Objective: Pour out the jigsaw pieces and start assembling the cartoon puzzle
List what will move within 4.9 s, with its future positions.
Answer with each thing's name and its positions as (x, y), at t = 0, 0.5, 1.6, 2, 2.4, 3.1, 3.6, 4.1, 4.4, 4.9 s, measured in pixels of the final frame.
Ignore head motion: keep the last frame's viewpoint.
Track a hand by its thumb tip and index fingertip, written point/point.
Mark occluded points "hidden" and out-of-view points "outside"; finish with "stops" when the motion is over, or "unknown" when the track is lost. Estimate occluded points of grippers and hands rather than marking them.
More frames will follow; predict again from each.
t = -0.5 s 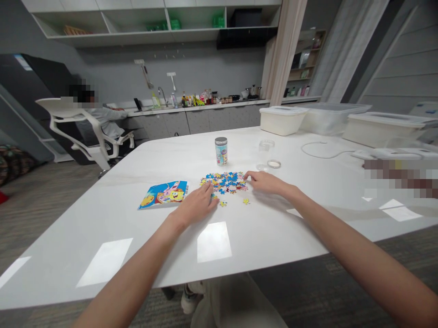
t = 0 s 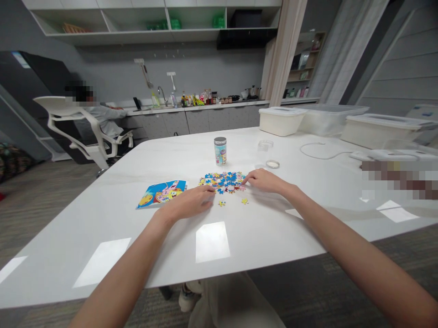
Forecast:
yellow jigsaw piece with cartoon eye: (222, 203) (222, 203) (224, 207) (223, 209) (225, 209) (230, 207) stops
yellow jigsaw piece: (245, 200) (245, 200) (244, 201) (254, 198) hidden hidden hidden hidden hidden hidden
left hand: (211, 202)/(215, 202) (217, 207)/(223, 205) (220, 209)/(225, 210) (221, 210)/(221, 211) (222, 210)/(224, 211) stops
right hand: (251, 180)/(243, 185) (249, 181)/(242, 187) (249, 192)/(242, 201) (255, 187)/(252, 196) (236, 200)/(232, 199) (235, 205)/(232, 205) (235, 206)/(232, 207) (234, 208)/(232, 209) stops

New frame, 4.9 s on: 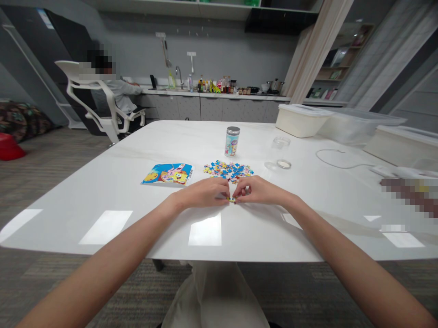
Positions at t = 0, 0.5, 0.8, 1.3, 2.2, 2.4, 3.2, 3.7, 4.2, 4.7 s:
yellow jigsaw piece: hidden hidden hidden hidden (259, 194) (255, 196) (248, 194) (246, 196) (244, 197) (240, 199)
right hand: (236, 202)/(234, 202) (238, 200)/(232, 202) (238, 200)/(231, 203) (246, 188)/(234, 193) (261, 198)/(260, 195) (259, 199)/(256, 196) (253, 193)/(245, 196) (250, 194)/(246, 196) (249, 195)/(244, 196) (246, 197)/(242, 200)

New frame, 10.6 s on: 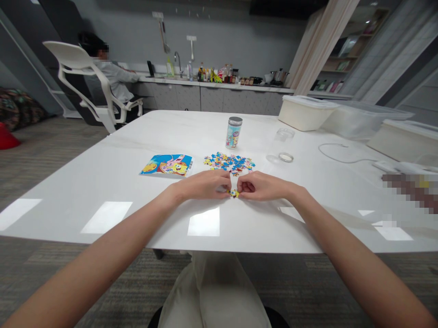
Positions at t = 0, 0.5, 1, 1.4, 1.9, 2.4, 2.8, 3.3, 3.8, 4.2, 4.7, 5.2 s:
left hand: (228, 194)/(228, 195) (223, 194)/(227, 196) (224, 194)/(227, 196) (224, 193)/(228, 195) (225, 193)/(228, 195) (225, 191)/(230, 194) (225, 191)/(229, 193) (225, 191)/(229, 192) (219, 182)/(225, 184) (210, 173)/(210, 173) (209, 170)/(210, 173) (208, 174)/(214, 175)
right hand: (242, 196)/(244, 196) (240, 197)/(243, 196) (242, 195)/(242, 195) (243, 194)/(241, 196) (243, 194)/(241, 196) (243, 189)/(239, 193) (242, 191)/(239, 192) (242, 191)/(240, 192) (240, 182)/(237, 179) (251, 174)/(248, 173) (255, 176)/(246, 173) (248, 177)/(243, 176)

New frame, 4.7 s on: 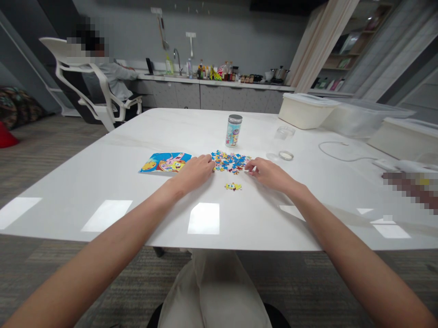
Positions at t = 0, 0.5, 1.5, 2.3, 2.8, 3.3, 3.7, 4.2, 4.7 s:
left hand: (209, 169)/(210, 171) (208, 172)/(213, 174) (209, 170)/(211, 172) (209, 171)/(207, 170) (211, 171)/(211, 167) (213, 172)/(219, 165) (214, 174)/(224, 167) (212, 174)/(224, 167) (217, 169)/(222, 170)
right hand: (255, 174)/(246, 172) (247, 175)/(243, 174) (247, 175)/(245, 176) (249, 174)/(242, 171) (246, 175)/(241, 174) (242, 172)/(237, 168) (237, 168)/(227, 160) (238, 162)/(229, 160) (240, 164)/(229, 161)

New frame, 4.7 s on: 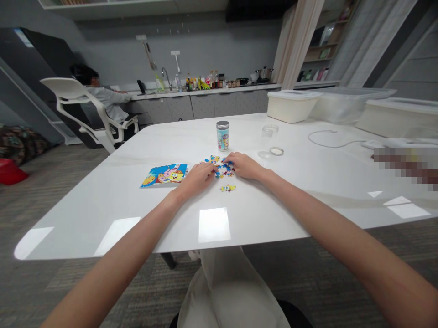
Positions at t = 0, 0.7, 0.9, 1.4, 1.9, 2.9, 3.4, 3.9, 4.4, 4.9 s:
left hand: (212, 174)/(217, 174) (212, 174)/(214, 177) (214, 175)/(217, 175) (215, 178)/(216, 175) (223, 184)/(226, 181) (217, 177)/(218, 176) (218, 173)/(217, 169) (215, 171)/(217, 169) (217, 173)/(216, 174) (217, 172)/(217, 173)
right hand: (234, 166)/(223, 164) (229, 166)/(223, 167) (227, 167)/(224, 168) (227, 167)/(223, 166) (227, 166)/(225, 167) (225, 162)/(224, 161) (220, 169)/(221, 168) (218, 169)/(217, 166) (219, 168)/(218, 172) (225, 165)/(226, 172)

